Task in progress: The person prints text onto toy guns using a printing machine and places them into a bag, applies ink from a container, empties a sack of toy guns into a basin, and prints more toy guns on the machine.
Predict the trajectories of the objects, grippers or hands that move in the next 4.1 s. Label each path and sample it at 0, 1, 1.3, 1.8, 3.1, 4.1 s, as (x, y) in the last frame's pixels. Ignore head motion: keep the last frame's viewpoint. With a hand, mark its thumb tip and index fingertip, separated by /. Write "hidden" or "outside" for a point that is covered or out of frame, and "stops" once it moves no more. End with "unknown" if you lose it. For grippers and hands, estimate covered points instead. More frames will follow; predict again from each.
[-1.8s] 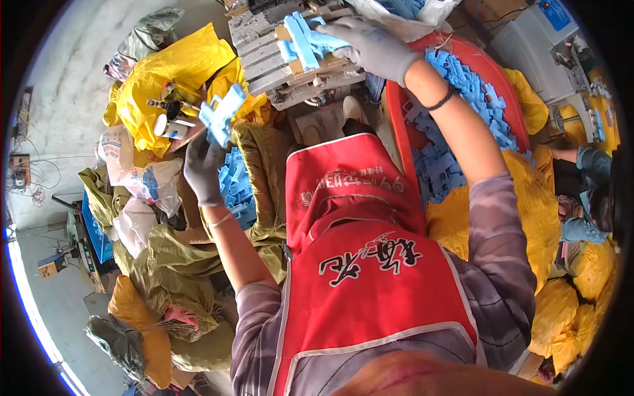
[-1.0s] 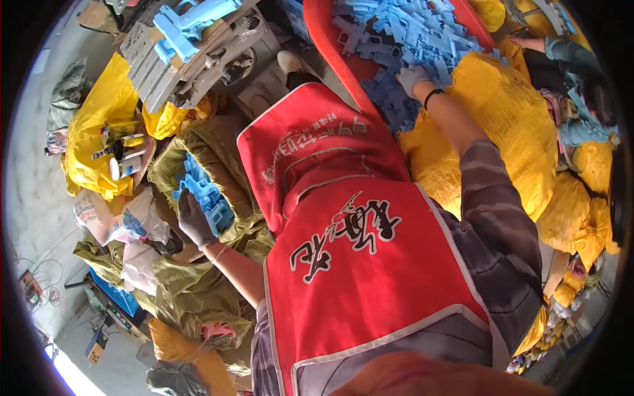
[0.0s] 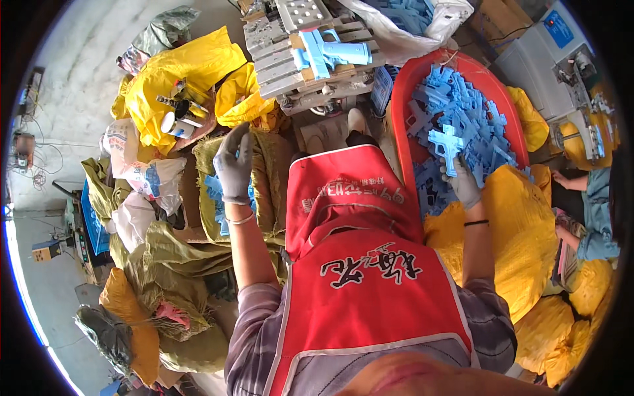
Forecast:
light blue toy gun: (327, 51) (268, 63) (214, 151) hidden hidden hidden
light blue toy gun: (447, 146) (363, 45) (330, 52) (331, 52) (331, 52) (311, 45)
light blue toy gun: hidden hidden hidden hidden (372, 160) (433, 75)
left hand: (247, 134)/(245, 125) (255, 85)/(242, 75) (208, 176)/(202, 171) (225, 180)/(223, 176) (348, 159)/(347, 148) (291, 67)/(281, 50)
right hand: (455, 157)/(446, 153) (399, 69)/(396, 46) (359, 60)/(346, 40) (432, 172)/(432, 167) (397, 175)/(381, 167) (441, 106)/(449, 85)

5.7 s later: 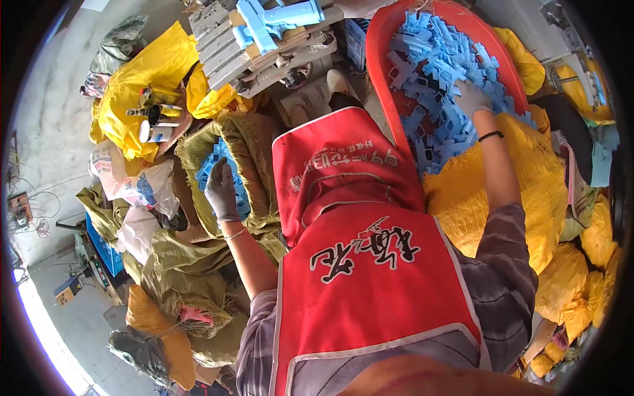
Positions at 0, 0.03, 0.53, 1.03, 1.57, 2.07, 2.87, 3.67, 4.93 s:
light blue toy gun: (271, 20) (271, 20) (271, 20) (271, 20) (195, 81) (201, 165) hidden hidden hidden
light blue toy gun: hidden hidden (449, 99) (434, 71) (284, 9) (272, 22) stops
left hand: (225, 165)/(223, 157) (225, 164)/(223, 156) (214, 148)/(214, 140) (230, 58)/(221, 41) (189, 112)/(178, 104) (203, 190)/(197, 187) (207, 176)/(205, 170) (239, 55)/(226, 38) (197, 193)/(192, 190)
right hand: (457, 98)/(454, 89) (459, 97)/(455, 87) (464, 100)/(462, 86) (465, 83)/(461, 72) outside (347, 2)/outside (447, 125)/(440, 113) (441, 95)/(428, 85) (427, 107)/(426, 104)

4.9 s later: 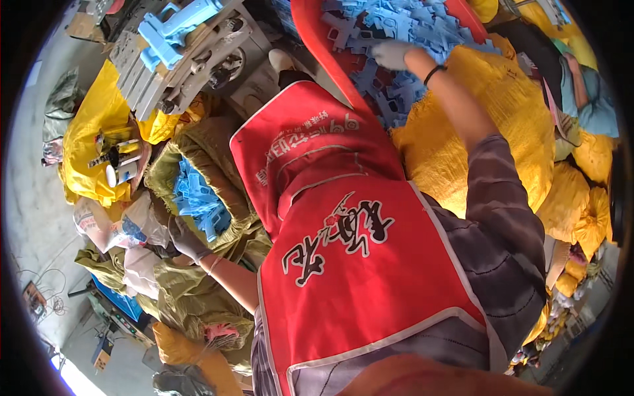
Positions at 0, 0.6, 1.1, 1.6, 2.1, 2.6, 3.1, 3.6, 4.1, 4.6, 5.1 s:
light blue toy gun: (172, 30) (172, 30) (172, 30) (172, 30) (135, 67) (165, 192) hidden hidden hidden hidden hidden
light blue toy gun: hidden hidden (376, 45) (366, 10) outside (174, 32) stops
light blue toy gun: hidden hidden hidden hidden hidden hidden hidden hidden hidden (350, 43) outside
left hand: (176, 217)/(172, 216) (198, 188)/(193, 184) (163, 162)/(157, 155) (164, 67)/(146, 56) (141, 102)/(121, 97) (167, 217)/(161, 215) (184, 187)/(179, 181) (189, 193)/(187, 188) (202, 189)/(198, 183) (197, 173)/(192, 166) (151, 80)/(136, 70)
right hand: (380, 59)/(379, 56) (385, 67)/(383, 65) (389, 51)/(388, 54) (393, 28)/(378, 21) outside outside (386, 112)/(382, 107) (381, 69)/(380, 56) (336, 34)/(339, 28) (346, 58)/(357, 42) (361, 18)/outside

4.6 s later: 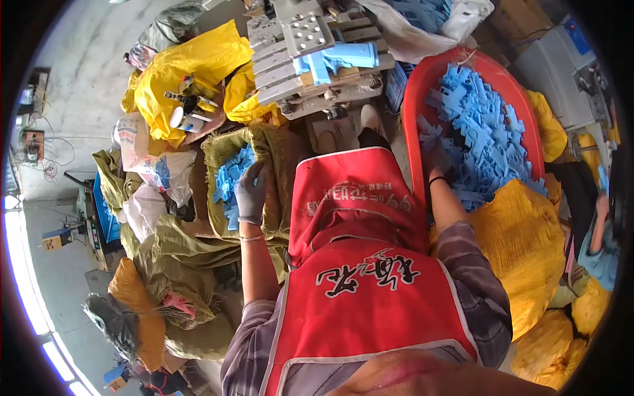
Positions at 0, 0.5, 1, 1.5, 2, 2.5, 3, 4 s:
light blue toy gun: (330, 58) (330, 58) (294, 38) (216, 145) hidden hidden hidden hidden
light blue toy gun: (432, 135) (456, 97) (378, 13) (330, 54) (330, 54) (330, 54) (330, 54) (223, 142)
light blue toy gun: hidden hidden hidden hidden hidden hidden (478, 147) (341, 49)
left hand: (264, 170)/(262, 162) (289, 76)/(281, 59) (276, 66)/(262, 54) (211, 169)/(207, 163) (225, 179)/(223, 173) (237, 177)/(237, 171) (247, 121)/(247, 112) (217, 164)/(211, 158)
right hand: (423, 146)/(438, 137) (454, 122)/(465, 107) (392, 45)/(393, 19) (412, 61)/(402, 44) (430, 136)/(428, 124) (442, 126)/(443, 116) (495, 148)/(483, 135) (365, 49)/(365, 39)

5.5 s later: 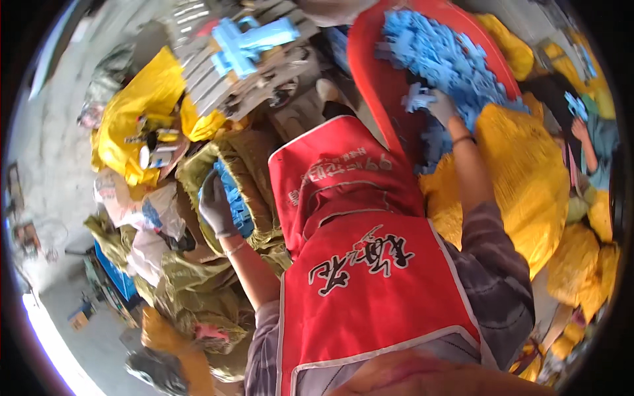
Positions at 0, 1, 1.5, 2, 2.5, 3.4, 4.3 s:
light blue toy gun: (248, 43) (220, 72) (205, 203) hidden hidden hidden hidden
light blue toy gun: (419, 98) (300, 19) (249, 45) (249, 45) (249, 45) (249, 45) (210, 43)
left hand: (215, 178)/(213, 172) (207, 103)/(191, 94) (193, 211)/(188, 207) (217, 185)/(214, 179) (222, 187)/(220, 181) (224, 176)/(220, 169) (198, 83)/(184, 75)
right hand: (427, 101)/(427, 90) (353, 31)/(345, 12) (359, 16)/(352, 9) (451, 140)/(447, 132) (429, 121)/(431, 115) (425, 115)/(426, 114) (383, 13)/outside

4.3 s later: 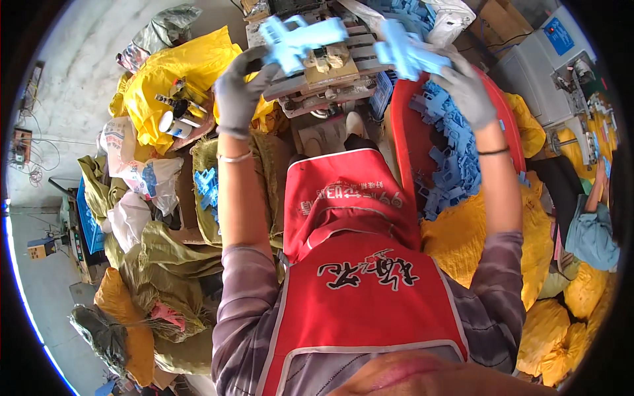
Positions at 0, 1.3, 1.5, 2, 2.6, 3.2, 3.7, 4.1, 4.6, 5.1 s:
light blue toy gun: (406, 52) (333, 58) (333, 58) (333, 58) (333, 58) (224, 107) (211, 176) hidden hidden hidden
light blue toy gun: hidden (424, 150) (424, 150) (422, 149) (453, 101) (333, 53) (335, 59) stops
light blue toy gun: hidden hidden hidden hidden hidden hidden hidden hidden (433, 166) (444, 106)
left hand: (273, 69)/(262, 55) (218, 193)/(215, 188) (220, 192)/(219, 188) (229, 183)/(229, 179) (292, 71)/(285, 54) (214, 133)/(206, 125) (197, 196)/(195, 191) (222, 184)/(220, 179) (230, 168)/(229, 163) (287, 78)/(281, 61)
right hand: (441, 72)/(436, 53) (420, 162)/(422, 158) (415, 168)/(414, 166) (412, 161)/(411, 156) (469, 122)/(475, 114) (369, 55)/(362, 45) (433, 100)/(430, 94) (421, 176)/(421, 169) (440, 166)/(439, 155) (463, 135)/(463, 125)

